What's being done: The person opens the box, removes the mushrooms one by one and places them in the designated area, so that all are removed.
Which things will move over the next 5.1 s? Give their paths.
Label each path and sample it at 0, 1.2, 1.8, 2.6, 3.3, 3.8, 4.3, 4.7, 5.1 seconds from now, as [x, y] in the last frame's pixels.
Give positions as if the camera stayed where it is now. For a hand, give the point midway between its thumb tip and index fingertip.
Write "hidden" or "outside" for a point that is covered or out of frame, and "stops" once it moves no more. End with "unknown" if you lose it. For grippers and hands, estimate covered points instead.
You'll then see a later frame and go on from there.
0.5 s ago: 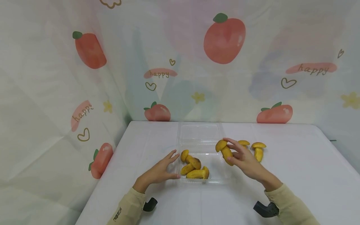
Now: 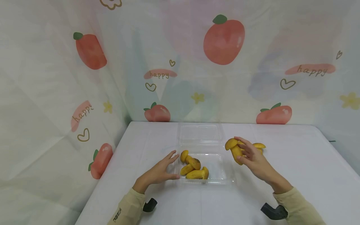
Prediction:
yellow toy mushroom: [235, 149] [261, 150] [272, 150] [275, 155] stops
right hand: [241, 147] [267, 145] [279, 145] [283, 151] [281, 151] [282, 149] [285, 147] [266, 149] [248, 153]

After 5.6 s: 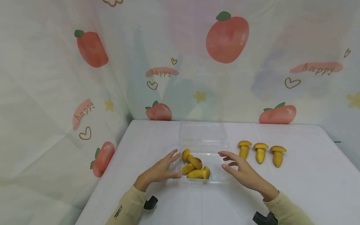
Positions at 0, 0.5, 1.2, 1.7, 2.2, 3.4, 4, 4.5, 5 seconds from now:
yellow toy mushroom: [199, 174] [199, 174] [199, 174] [199, 173] [202, 170] [218, 155] [224, 153] [228, 151] [234, 148]
right hand: [226, 158] [215, 162] [212, 167] [211, 170] [212, 166] [220, 150] [224, 149] [231, 149] [237, 146]

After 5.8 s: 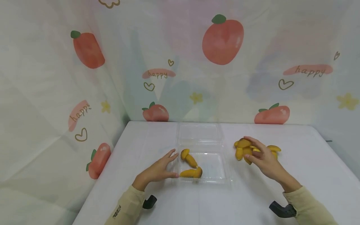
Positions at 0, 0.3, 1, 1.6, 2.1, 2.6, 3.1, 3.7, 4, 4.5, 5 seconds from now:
yellow toy mushroom: [246, 149] [251, 149] [268, 149] [276, 149] [287, 151] [295, 156] [291, 156] stops
right hand: [249, 146] [255, 146] [272, 145] [280, 145] [290, 145] [298, 150] stops

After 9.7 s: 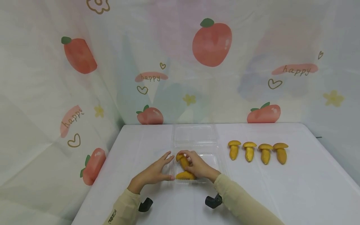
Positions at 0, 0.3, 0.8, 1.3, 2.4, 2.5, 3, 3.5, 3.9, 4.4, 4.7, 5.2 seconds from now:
yellow toy mushroom: [183, 161] [186, 155] [196, 151] [210, 150] [234, 150] [238, 150] [253, 150] [266, 151] [274, 152] [287, 150] [293, 149] [301, 152]
right hand: [188, 160] [191, 155] [201, 151] [215, 150] [240, 149] [243, 149] [258, 150] [271, 151] [278, 151] [291, 148] [298, 147] [307, 150]

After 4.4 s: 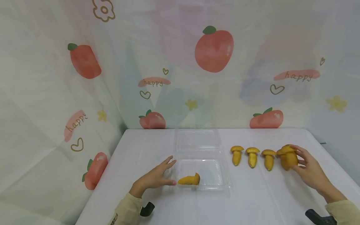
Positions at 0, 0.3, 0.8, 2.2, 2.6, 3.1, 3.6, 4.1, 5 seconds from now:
yellow toy mushroom: [291, 155] [296, 154] [305, 157] [302, 158] stops
right hand: [294, 154] [302, 153] [312, 156] unknown

